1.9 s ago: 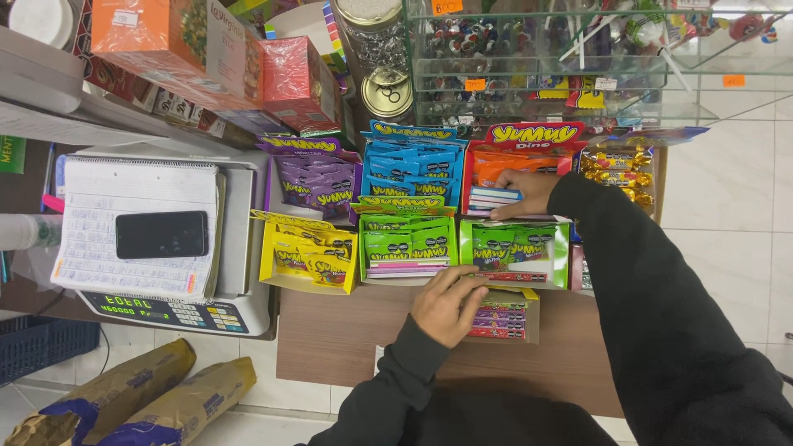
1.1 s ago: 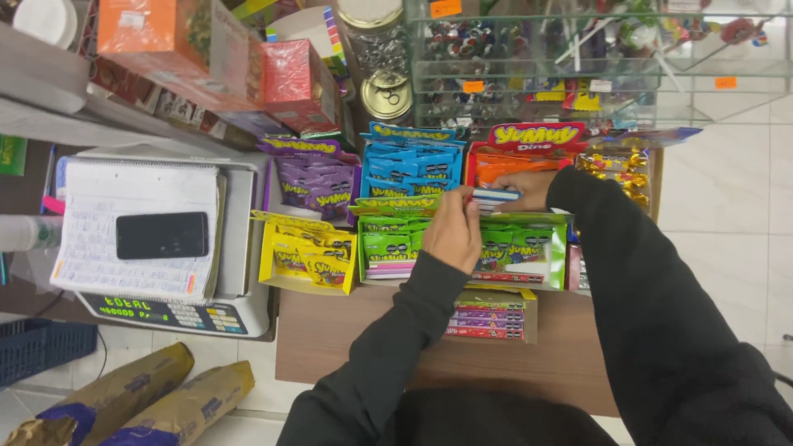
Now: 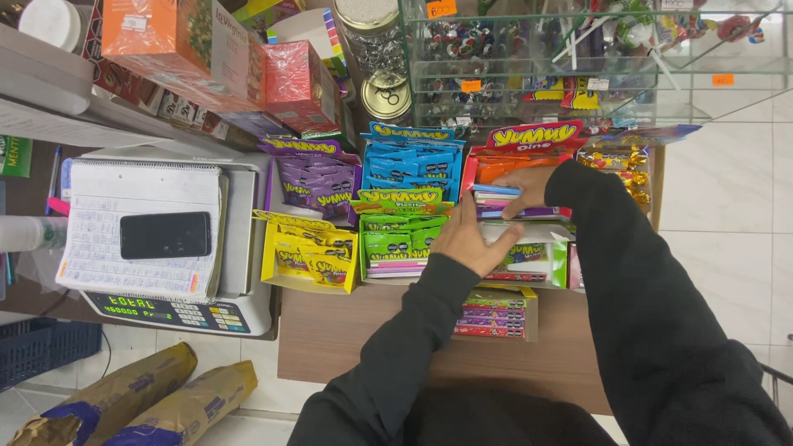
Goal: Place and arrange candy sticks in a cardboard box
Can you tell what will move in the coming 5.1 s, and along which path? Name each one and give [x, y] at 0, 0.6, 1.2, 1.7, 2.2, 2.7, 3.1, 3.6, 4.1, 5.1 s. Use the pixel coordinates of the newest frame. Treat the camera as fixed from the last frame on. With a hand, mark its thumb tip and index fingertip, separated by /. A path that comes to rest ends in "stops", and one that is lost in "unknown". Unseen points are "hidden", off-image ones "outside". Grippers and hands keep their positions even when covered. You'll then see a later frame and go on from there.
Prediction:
bunch of blue and multicolored candy sticks: [497, 198] [512, 178] [557, 232] [584, 308] [583, 322] [496, 313] [463, 302] [485, 291] [507, 341] [525, 319]
purple candy stick: hidden hidden [518, 240] [503, 334] [496, 321] [485, 334] [472, 328] [457, 320] stops
purple candy stick: hidden hidden hidden hidden hidden hidden hidden hidden [497, 357] [484, 334]
left hand: [521, 225]/[469, 194] [525, 238]/[466, 200] [501, 282]/[498, 256] [467, 342]/[470, 332] [487, 338]/[474, 324] [505, 341]/[492, 333] [487, 359]/[481, 349] [480, 345]/[467, 313] [472, 329]/[474, 319] [476, 335]/[485, 319]
right hand: [504, 209]/[493, 184] [513, 199]/[513, 197] [522, 235]/[518, 225] [561, 295]/[556, 280] [557, 305]/[555, 300] [481, 336]/[497, 310] [467, 322]/[470, 297] [490, 305]/[496, 287] [476, 337]/[481, 330] [493, 328]/[500, 309]

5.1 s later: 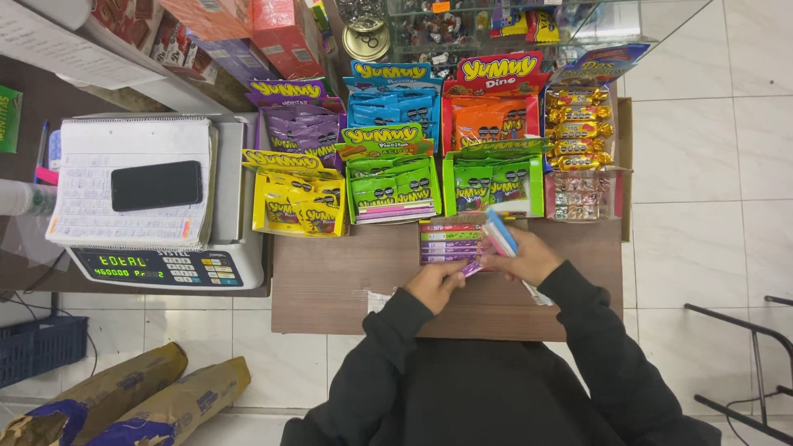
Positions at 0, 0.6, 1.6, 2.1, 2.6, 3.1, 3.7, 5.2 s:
bunch of blue and multicolored candy sticks: [509, 251] [491, 252] [514, 273] [503, 266] [509, 261] [511, 257] [491, 263] [518, 262]
purple candy stick: [471, 268] [460, 251] [452, 251] [452, 251] hidden hidden hidden hidden
green candy stick: hidden hidden hidden [477, 265] [470, 264] [460, 259] stops
left hand: [465, 275]/[472, 261] [432, 259]/[439, 254] [438, 261]/[440, 263] [484, 296]/[464, 259] [485, 290]/[458, 252] [461, 269]/[438, 250] [429, 266]/[437, 261] [480, 302]/[473, 281]
right hand: [479, 262]/[485, 246] [489, 266]/[497, 248] [485, 270]/[483, 266] [478, 251]/[485, 252] [477, 257]/[479, 249] [484, 272]/[495, 262] [495, 270]/[493, 261] [489, 236]/[486, 241]

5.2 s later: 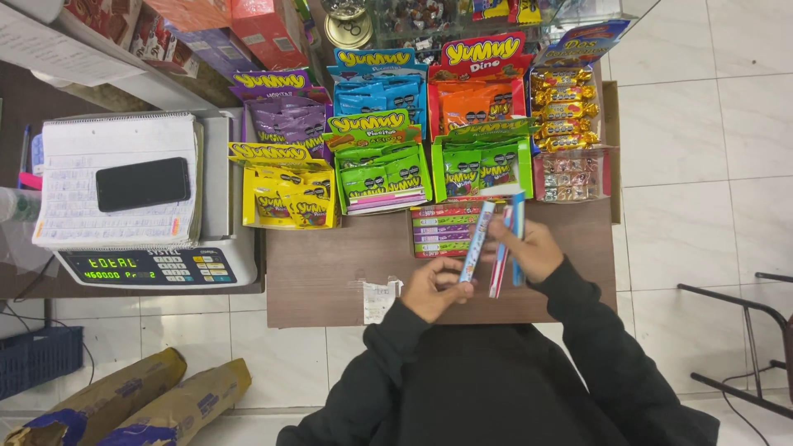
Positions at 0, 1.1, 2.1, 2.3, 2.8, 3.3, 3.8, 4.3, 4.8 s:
bunch of blue and multicolored candy sticks: [509, 244] [472, 244] [490, 270] [490, 270] [496, 264] [492, 233] [493, 266] [507, 248] [504, 219]
light blue candy stick: [477, 243] [447, 247] [451, 251] stops
red candy stick: [501, 253] hidden hidden hidden hidden hidden [487, 267] [460, 242] [457, 233]
left hand: [473, 288]/[466, 267] [422, 260]/[424, 248] [419, 261]/[430, 255] [430, 269]/[430, 260] [439, 270]/[430, 254] [446, 257]/[452, 224] [458, 241]/[454, 227] [437, 234]/[434, 213] [420, 234]/[419, 220]
right hand: [480, 220]/[477, 226] [458, 249]/[447, 233] [478, 266]/[463, 256] [476, 274]/[464, 261] [480, 264]/[471, 250] [468, 238]/[482, 240] [468, 263]/[460, 259] [478, 250]/[476, 243] [490, 237]/[487, 227]

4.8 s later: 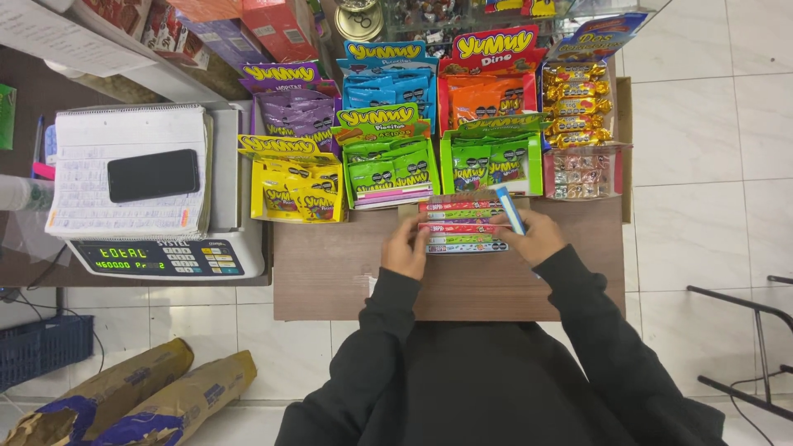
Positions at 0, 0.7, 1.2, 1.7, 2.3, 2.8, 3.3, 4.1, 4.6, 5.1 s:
bunch of blue and multicolored candy sticks: [512, 214] [497, 219] [461, 241] [455, 230] [461, 220] [461, 220] hidden hidden hidden hidden
red candy stick: [463, 228] [462, 207] stops
bunch of pink, red and green candy sticks: [393, 196] [393, 196] [393, 196] [393, 196] [393, 196] [393, 196] [393, 196] [388, 210] [392, 204] [378, 169]
left hand: [426, 229]/[426, 214] [440, 213]/[438, 215] [438, 230]/[441, 218] [426, 229]/[421, 221] [424, 229]/[431, 223] [438, 238]/[434, 229] [377, 222]/[378, 219] [385, 231]/[389, 223] stops
right hand: [497, 233]/[493, 223] [496, 226]/[491, 241] [471, 257]/[467, 238] [476, 239]/[468, 230] [495, 221]/[491, 220] [478, 232]/[477, 228] [401, 188]/[394, 188] [390, 214]/[404, 203] [394, 222]/[395, 206] [377, 181]/[381, 181]

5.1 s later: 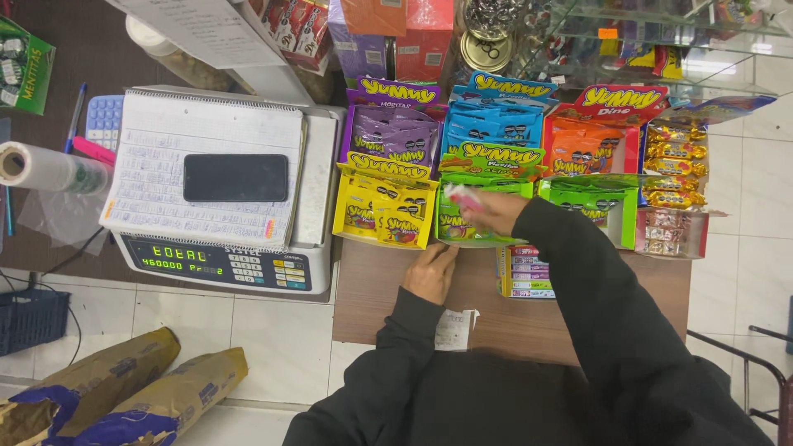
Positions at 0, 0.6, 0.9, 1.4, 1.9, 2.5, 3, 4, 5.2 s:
bunch of pink, red and green candy sticks: [467, 201] [541, 248] [572, 270] [626, 289] [615, 268] [564, 265] [529, 265] [586, 290] [575, 274]
purple candy stick: hidden [537, 240] [566, 257] [582, 283] [573, 284] [554, 265] [523, 274] hidden [562, 274]
red candy stick: hidden hidden [612, 285] [666, 291] hidden hidden hidden [609, 314] [565, 282]
left hand: [453, 258]/[457, 249] [508, 270]/[517, 270] [539, 290]/[540, 284] [521, 290]/[533, 278] [517, 291]/[519, 281] [579, 317]/[554, 304] [501, 289]/[497, 286] [541, 278]/[533, 256] [504, 280]/[504, 277]
right hand: [464, 212]/[460, 210] [534, 240]/[511, 225] [564, 252]/[546, 252] [617, 266]/[598, 265] [585, 279]/[592, 275] [544, 284]/[557, 274] [531, 274]/[531, 261] [553, 295]/[542, 293] [565, 282]/[569, 271]

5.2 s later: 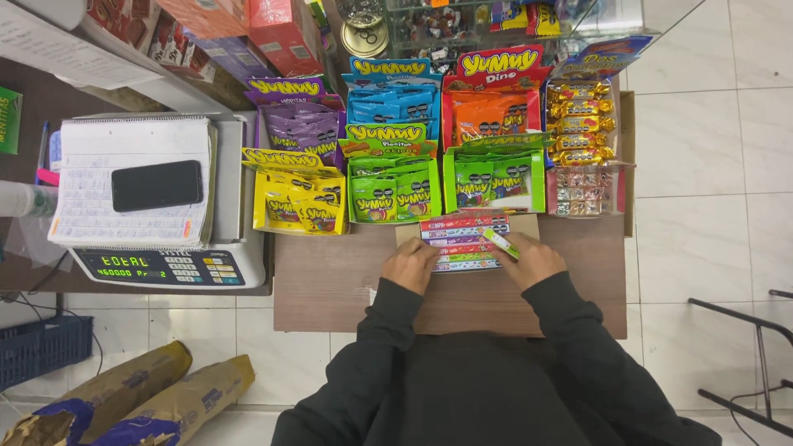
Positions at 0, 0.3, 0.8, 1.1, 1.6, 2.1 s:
bunch of pink, red and green candy sticks: [502, 244] [493, 247] [457, 265] [458, 262] [467, 258] [467, 258]
right hand: [497, 254]/[503, 243] [511, 270]/[497, 246] [472, 269]/[466, 255] [482, 265]/[479, 257] [487, 257]/[483, 256] [491, 256]/[488, 255]

